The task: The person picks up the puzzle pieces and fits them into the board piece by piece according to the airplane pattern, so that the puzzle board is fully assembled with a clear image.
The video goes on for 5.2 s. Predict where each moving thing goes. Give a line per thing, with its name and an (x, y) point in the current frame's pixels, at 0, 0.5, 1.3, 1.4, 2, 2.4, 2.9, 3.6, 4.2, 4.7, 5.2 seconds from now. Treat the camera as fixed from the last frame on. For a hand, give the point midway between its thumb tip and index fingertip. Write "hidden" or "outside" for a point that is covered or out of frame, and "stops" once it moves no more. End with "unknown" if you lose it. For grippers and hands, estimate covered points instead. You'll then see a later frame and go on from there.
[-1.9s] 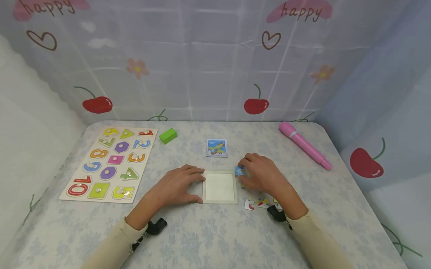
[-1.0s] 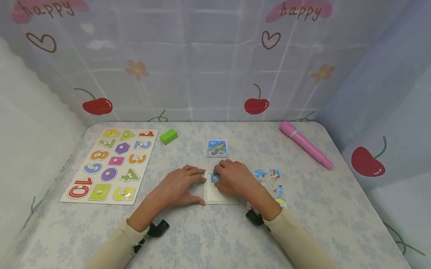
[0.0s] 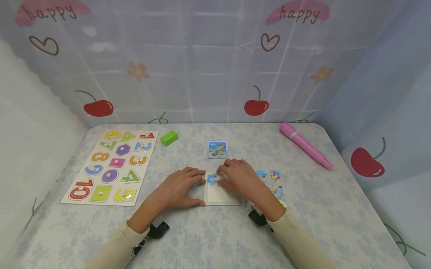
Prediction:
blue sky edge puzzle piece: (261, 174) (260, 174) (260, 174) (260, 174) (260, 176) (261, 175) (253, 171) (231, 172) (221, 178) stops
right hand: (220, 178) (243, 171) (262, 174) (262, 174) (263, 173) (263, 177) (256, 173) (234, 174) (224, 180) (224, 182) (244, 172)

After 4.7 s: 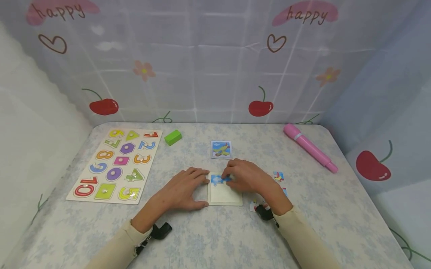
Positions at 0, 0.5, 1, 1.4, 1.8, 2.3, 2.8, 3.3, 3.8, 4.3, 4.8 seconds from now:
red airplane tail puzzle piece: (279, 176) (279, 177) (279, 177) (280, 177) (279, 177) (278, 175) (268, 172) (255, 169) (245, 173) (237, 179) (235, 180)
right hand: (227, 182) (247, 173) (265, 171) (276, 173) (279, 178) (278, 178) (269, 175) (256, 171) (246, 176) (237, 182) (235, 184)

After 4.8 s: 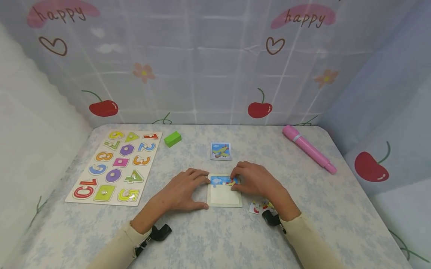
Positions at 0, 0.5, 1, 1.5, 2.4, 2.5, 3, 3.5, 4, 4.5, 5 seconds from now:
blue and yellow airplane nose puzzle piece: hidden hidden hidden (252, 188) (246, 186) (244, 186) (230, 184) (219, 187) (216, 189) stops
right hand: (234, 186) (235, 186) (247, 185) (252, 191) (247, 188) (246, 188) (231, 186) (220, 190) (217, 192) (222, 188) (237, 186)

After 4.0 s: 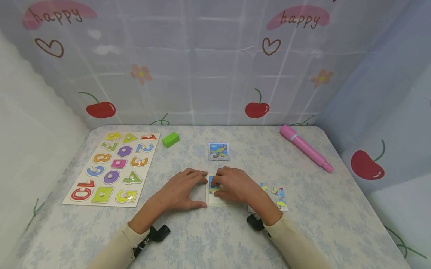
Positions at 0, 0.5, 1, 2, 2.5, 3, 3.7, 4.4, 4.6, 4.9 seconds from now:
yellow airplane body puzzle piece: (264, 188) hidden hidden (264, 189) (265, 189) (259, 186) (237, 184) (224, 190) stops
right hand: (216, 191) (220, 188) (235, 186) (262, 191) (264, 193) (259, 189) (239, 186) (226, 193) stops

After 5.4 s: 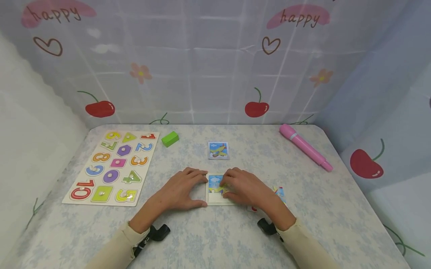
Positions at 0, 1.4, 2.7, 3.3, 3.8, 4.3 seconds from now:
blue edge puzzle piece with yellow patch: (279, 191) (278, 190) (267, 184) (247, 183) (235, 187) (232, 189)
right hand: (225, 192) (275, 188) (271, 186) (250, 185) (238, 190) (234, 192)

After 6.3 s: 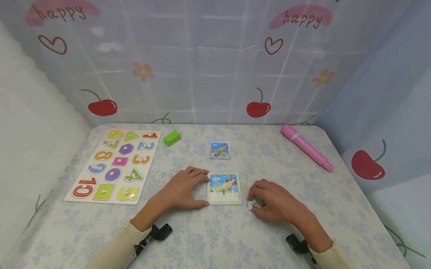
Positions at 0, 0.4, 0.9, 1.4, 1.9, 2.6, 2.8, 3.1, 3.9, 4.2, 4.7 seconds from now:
white corner puzzle piece with red wheel: (253, 205) (239, 197) (224, 194) (215, 196) stops
red and yellow wing puzzle piece: hidden hidden hidden hidden hidden hidden hidden hidden (267, 204) (266, 204) (256, 196)
right hand: (253, 206) (241, 199) (224, 196) (216, 198) (216, 199) (235, 190) (241, 190) (254, 194) (267, 206) (268, 205) (257, 198)

